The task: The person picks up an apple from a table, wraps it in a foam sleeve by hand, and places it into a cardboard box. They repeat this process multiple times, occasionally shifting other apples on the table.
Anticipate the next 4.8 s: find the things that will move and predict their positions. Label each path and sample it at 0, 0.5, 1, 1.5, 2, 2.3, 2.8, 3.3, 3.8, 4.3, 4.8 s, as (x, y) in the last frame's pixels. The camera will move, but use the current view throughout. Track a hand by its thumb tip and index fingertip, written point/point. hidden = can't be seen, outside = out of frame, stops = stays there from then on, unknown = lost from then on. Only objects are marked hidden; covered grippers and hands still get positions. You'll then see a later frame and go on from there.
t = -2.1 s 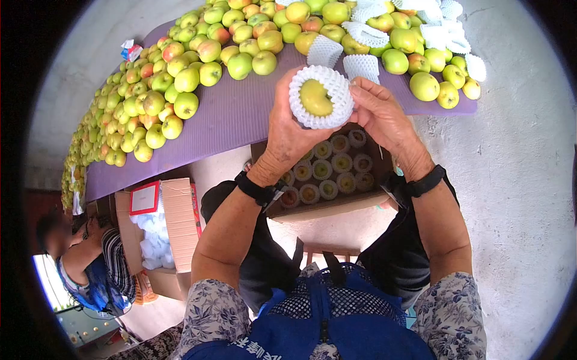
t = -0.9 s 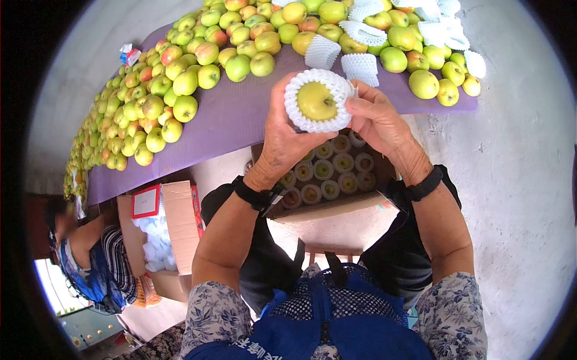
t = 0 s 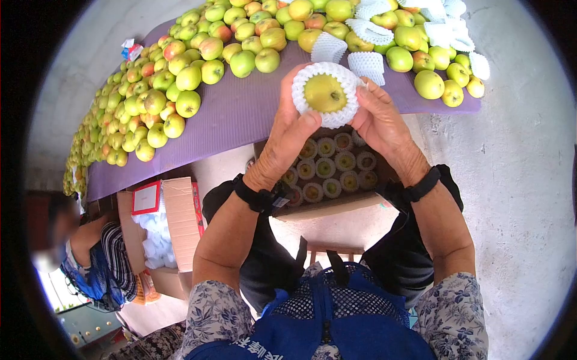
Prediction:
yellow-green apple in white foam sleeve: (325, 94) (315, 97) (314, 95) (312, 98) (323, 105) (324, 104) (319, 108) (307, 113) (323, 135) (320, 142) (323, 166)
left hand: (332, 118)/(303, 66) (308, 95)/(313, 79) (296, 83)/(315, 75) (303, 90)/(311, 80) (311, 96)/(325, 88) (286, 88)/(312, 80) (300, 91)/(318, 91) (303, 108)/(305, 88) (326, 139)/(318, 99) (322, 141)/(316, 102) (258, 95)/(269, 89)
right hand: (360, 86)/(346, 80) (345, 90)/(339, 88) (350, 90)/(331, 85) (335, 104)/(353, 61) (308, 145)/(334, 72) (305, 138)/(333, 74) (303, 136)/(327, 77) (325, 124)/(341, 76) (327, 148)/(322, 118) (324, 150)/(319, 123) (324, 169)/(322, 157)

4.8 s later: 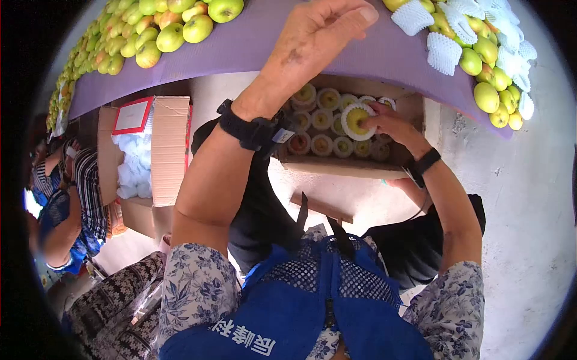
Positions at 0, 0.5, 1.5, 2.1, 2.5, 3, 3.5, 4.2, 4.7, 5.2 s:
yellow-green apple in white foam sleeve: (359, 121) (332, 94) hidden hidden hidden hidden hidden hidden hidden hidden
white foam net sleeve: (443, 53) (443, 53) (443, 53) (443, 53) (443, 53) (443, 53) (443, 53) (443, 53) (445, 46) (455, 47)
left hand: (373, 15)/(378, 17) (327, 9)/(338, 8) (359, 49)/(363, 34) (356, 50)/(362, 34) (354, 52)/(362, 39) (353, 53)/(361, 38) (356, 42)/(359, 30) (388, 44)/(387, 37) (403, 59)/(405, 51) (414, 72)/(414, 64)
right hand: (362, 125)/(358, 111) (333, 92)/(335, 89) (340, 93)/(341, 88) (335, 93)/(337, 88) (331, 95)/(333, 89) (334, 96)/(336, 89) (339, 92)/(343, 83) (368, 120)/(366, 108) (457, 48)/(460, 46) (431, 50)/(432, 52)

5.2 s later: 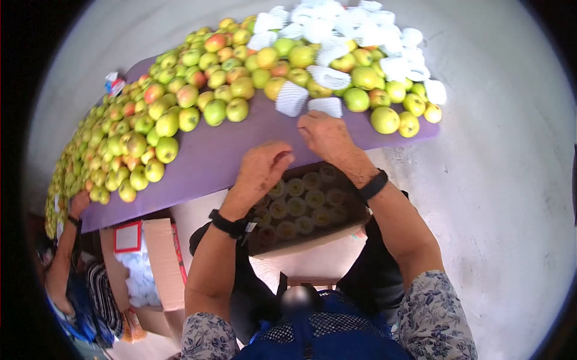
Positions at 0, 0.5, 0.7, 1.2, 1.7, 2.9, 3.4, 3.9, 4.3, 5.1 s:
yellow-green apple with red blush: (385, 120) (381, 119) (380, 119) (343, 123) (273, 148) (280, 146) (275, 150) (268, 137) (266, 135) (289, 150)
white foam net sleeve: (325, 107) (326, 114) (326, 114) (326, 114) (322, 115) (299, 127) (305, 139) (304, 129) (303, 127) (297, 120)
left hand: (290, 159)/(289, 152) (292, 160)/(292, 152) (295, 159)/(295, 152) (298, 146)/(312, 139) (258, 131)/(281, 138) (270, 136)/(279, 122) (261, 140)/(285, 131) (246, 124)/(272, 120) (248, 125)/(272, 119) (294, 164)/(289, 133)
right hand: (303, 128)/(305, 128) (366, 116)/(372, 99) (376, 130)/(383, 103) (336, 130)/(341, 105) (320, 109)/(329, 95) (295, 136)/(296, 124) (302, 140)/(298, 129) (305, 134)/(302, 124) (301, 134)/(306, 128) (302, 129)/(302, 116)

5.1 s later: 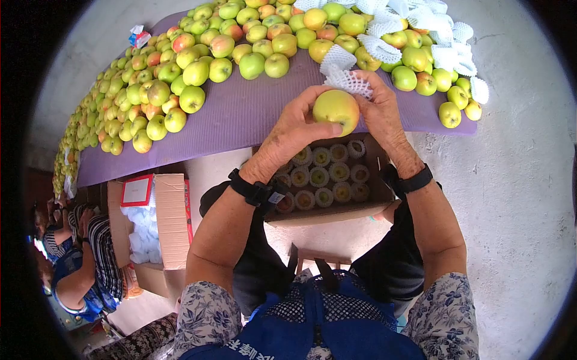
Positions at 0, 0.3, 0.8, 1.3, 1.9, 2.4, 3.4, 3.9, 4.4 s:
yellow-green apple with red blush: (336, 112) (337, 110) (334, 106) (335, 103) (327, 125) (328, 118) (320, 97) (323, 102) (317, 103)
white foam net sleeve: (348, 84) (352, 84) (354, 87) (347, 87) (322, 104) (323, 109) (320, 94) (323, 100) (317, 102)
left hand: (342, 128)/(338, 94) (344, 127)/(335, 89) (337, 124)/(328, 86) (322, 109)/(319, 83) (308, 97)/(314, 93) (310, 102)/(305, 98) (306, 106)/(302, 96) (304, 116)/(299, 97) (310, 109)/(297, 95)
right hand: (351, 94)/(353, 80) (356, 97)/(352, 86) (359, 96)/(352, 86) (337, 118)/(342, 83) (338, 132)/(327, 99) (338, 124)/(331, 91) (329, 96)/(325, 80) (325, 105)/(327, 85) (319, 105)/(327, 81)

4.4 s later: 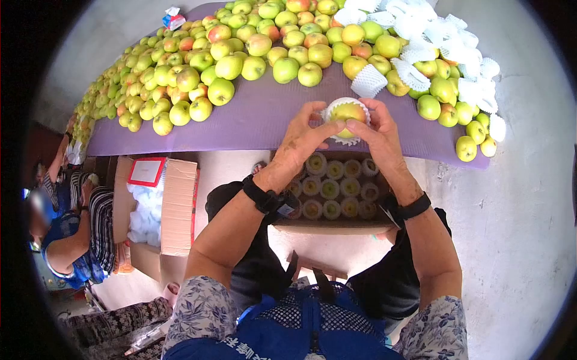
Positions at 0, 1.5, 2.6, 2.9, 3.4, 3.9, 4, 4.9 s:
yellow-green apple with red blush: (347, 120) (348, 126) (351, 122) (357, 124) (355, 131) (360, 127) (355, 127) (348, 113)
white foam net sleeve: (347, 119) (348, 126) (351, 120) (356, 123) (355, 130) (359, 125) (355, 126) (351, 108)
left hand: (340, 124)/(328, 108) (351, 127)/(344, 112) (347, 111)/(346, 104) (349, 118)/(343, 108) (340, 115)/(337, 110) (369, 139)/(355, 112) (369, 138)/(354, 109) (362, 126)/(342, 89)
right hand: (350, 122)/(359, 100) (365, 116)/(359, 109) (354, 130)/(360, 99) (359, 129)/(361, 101) (356, 135)/(356, 109) (367, 127)/(367, 103) (367, 124)/(366, 102) (367, 127)/(372, 105)

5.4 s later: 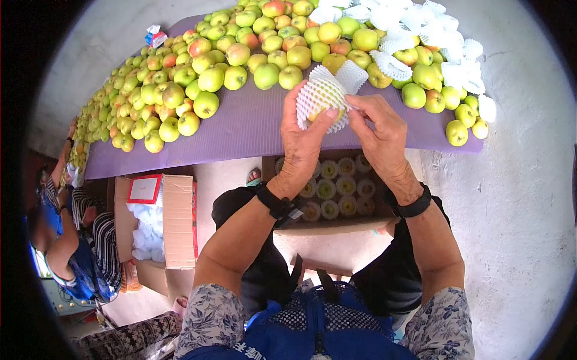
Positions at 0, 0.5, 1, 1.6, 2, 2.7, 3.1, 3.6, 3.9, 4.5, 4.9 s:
yellow-green apple with red blush: (321, 104) (321, 106) (339, 120) (344, 115) (350, 113) (356, 109) (350, 112) (336, 121) (340, 123) stops
white foam net sleeve: (322, 100) (323, 103) (339, 115) (345, 108) (351, 106) (356, 101) (353, 106) (337, 125) (340, 127) (342, 117) (344, 116)
left hand: (333, 111)/(310, 84) (331, 106)/(313, 80) (343, 140)/(324, 86) (341, 132)/(317, 82) (325, 135)/(321, 88) (322, 133)/(320, 91) (347, 154)/(305, 76) (357, 168)/(322, 90) (357, 170)/(327, 92) (360, 152)/(338, 100) (358, 145)/(330, 99)
right hand: (353, 114)/(351, 99) (367, 101)/(362, 90) (366, 109)/(351, 102) (352, 124)/(349, 97) (357, 119)/(355, 92) (362, 117)/(363, 83) (357, 138)/(362, 82) (327, 161)/(344, 80) (324, 162)/(351, 83) (343, 153)/(353, 90) (356, 131)/(362, 93)

